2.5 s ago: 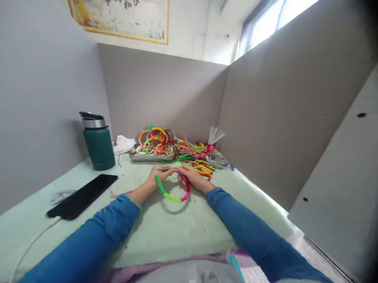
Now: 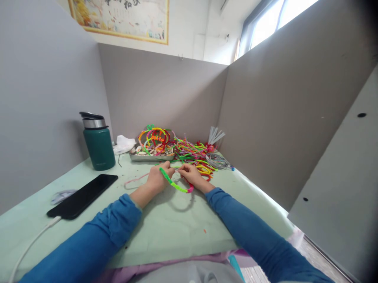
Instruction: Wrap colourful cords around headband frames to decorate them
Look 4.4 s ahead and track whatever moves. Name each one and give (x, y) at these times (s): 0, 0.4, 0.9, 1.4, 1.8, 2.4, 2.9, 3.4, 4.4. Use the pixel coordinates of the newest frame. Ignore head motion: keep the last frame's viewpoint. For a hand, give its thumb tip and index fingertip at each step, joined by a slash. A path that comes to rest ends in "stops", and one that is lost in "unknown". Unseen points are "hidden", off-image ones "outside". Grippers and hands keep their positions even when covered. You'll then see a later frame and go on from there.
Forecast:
green and magenta wrapped headband: (187, 191) (188, 196) (191, 208) (196, 200) (195, 199) (195, 193) (185, 197) (184, 200) (187, 193)
pale pink fuzzy cord: (141, 178) (143, 175) (155, 184) (155, 181) (148, 180) (147, 181) (148, 181) (165, 173) (146, 175)
left hand: (173, 172)/(173, 176) (173, 173)/(172, 176) (175, 175)/(174, 178) (175, 175)/(173, 178) (176, 175)/(179, 171) (177, 172)/(176, 173) (177, 172)/(174, 177) stops
right hand: (179, 171)/(180, 173) (178, 175)/(178, 177) (177, 180)/(177, 181) (178, 176)/(177, 178) (178, 175)/(180, 178) (178, 173)/(179, 176) stops

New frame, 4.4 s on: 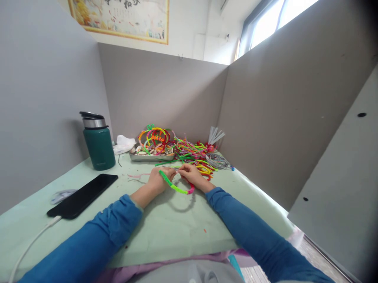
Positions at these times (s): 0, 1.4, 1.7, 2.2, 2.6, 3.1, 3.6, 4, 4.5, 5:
green and magenta wrapped headband: (187, 193) (194, 204) (191, 207) (191, 207) (192, 208) (190, 208) (188, 204) (189, 204) (188, 201) (191, 200)
pale pink fuzzy cord: (146, 175) (161, 182) (144, 183) (144, 184) (166, 179) (166, 180) (167, 178) (168, 177) stops
right hand: (179, 171)/(180, 173) (177, 179)/(177, 180) (177, 179)/(178, 180) (177, 178)/(178, 179) (176, 179)/(177, 179) (176, 176)/(177, 175) (178, 172)/(177, 173) (179, 172)/(177, 173) (180, 170)/(179, 171) (181, 170)/(179, 170)

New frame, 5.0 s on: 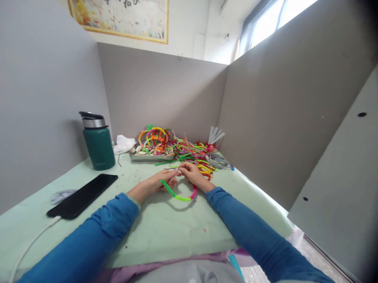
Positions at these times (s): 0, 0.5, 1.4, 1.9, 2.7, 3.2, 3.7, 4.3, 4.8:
green and magenta wrapped headband: (190, 199) (190, 199) (186, 204) (186, 204) (182, 204) (180, 204) (180, 205) (181, 205) (186, 207)
pale pink fuzzy cord: (170, 175) (174, 173) (146, 176) (143, 178) (142, 179) (141, 181) (140, 180) (142, 179) (161, 180)
left hand: (178, 170)/(180, 178) (178, 174)/(180, 180) (172, 175)/(174, 173) (174, 175)/(172, 177) (173, 174)/(173, 176) (172, 175)/(171, 176) (172, 176)/(171, 176) (174, 175)/(173, 178) (176, 175)/(172, 176)
right hand: (181, 169)/(179, 170) (181, 171)/(180, 173) (180, 176)/(177, 177) (178, 176)/(176, 178) (178, 175)/(177, 177) (177, 175)/(176, 177) (178, 176)/(174, 177) (177, 177)/(175, 178) (174, 179)/(175, 180)

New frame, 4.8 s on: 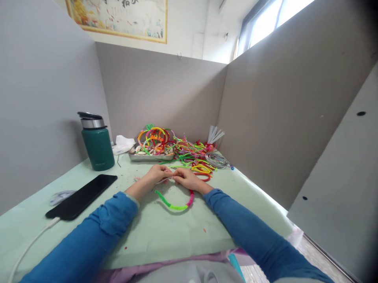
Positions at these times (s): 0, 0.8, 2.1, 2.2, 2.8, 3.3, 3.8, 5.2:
green and magenta wrapped headband: (186, 207) (184, 202) (188, 199) (186, 199) (183, 203) (180, 204) (181, 205) (184, 205)
pale pink fuzzy cord: (161, 180) (167, 173) (174, 174) (175, 175) (167, 173) (142, 178) (142, 177) (164, 176)
left hand: (175, 174)/(171, 176) (176, 174)/(173, 176) (177, 175)/(178, 182) (177, 178)/(177, 185) (169, 169)/(168, 169) (171, 175)/(171, 177) (171, 173)/(171, 175) (175, 174)/(172, 180)
right hand: (174, 178)/(175, 180) (177, 172)/(174, 171) (180, 172)/(177, 172) (180, 172)/(177, 172) (181, 175)/(176, 175) (178, 175)/(174, 175) (177, 176)/(174, 177) (177, 173)/(174, 173)

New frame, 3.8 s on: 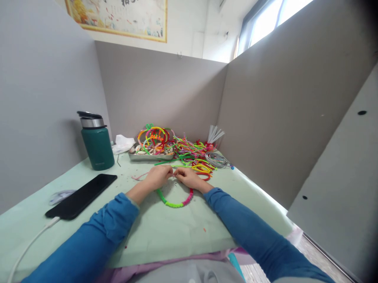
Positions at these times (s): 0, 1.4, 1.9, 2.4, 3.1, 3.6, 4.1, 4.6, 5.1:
green and magenta wrapped headband: (182, 205) (185, 205) (185, 199) (188, 198) (181, 201) (181, 203) stops
pale pink fuzzy cord: (142, 177) (165, 176) (170, 173) (171, 174) (172, 175) (171, 176) (139, 183) stops
right hand: (178, 176)/(174, 177) (178, 173)/(175, 173) (180, 171)/(177, 170) (181, 171)/(178, 171) (181, 175)/(176, 175) (180, 176)/(175, 176) stops

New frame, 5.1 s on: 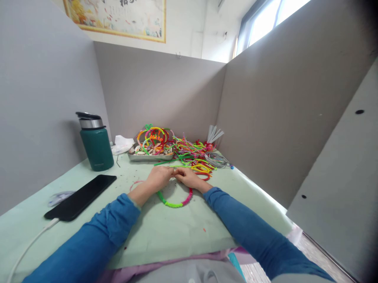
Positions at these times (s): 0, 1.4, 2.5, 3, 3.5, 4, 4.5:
green and magenta wrapped headband: (181, 205) (185, 207) (184, 206) (186, 204) (189, 204) (185, 203) (185, 205)
pale pink fuzzy cord: (141, 182) (164, 179) (168, 176) (174, 174) (176, 176) (175, 179) (170, 175)
left hand: (173, 175)/(173, 176) (173, 176)/(171, 179) (173, 175)/(175, 176) (175, 175)/(176, 179) (179, 180)/(172, 188) (179, 182)/(174, 189) (169, 173)/(170, 173)

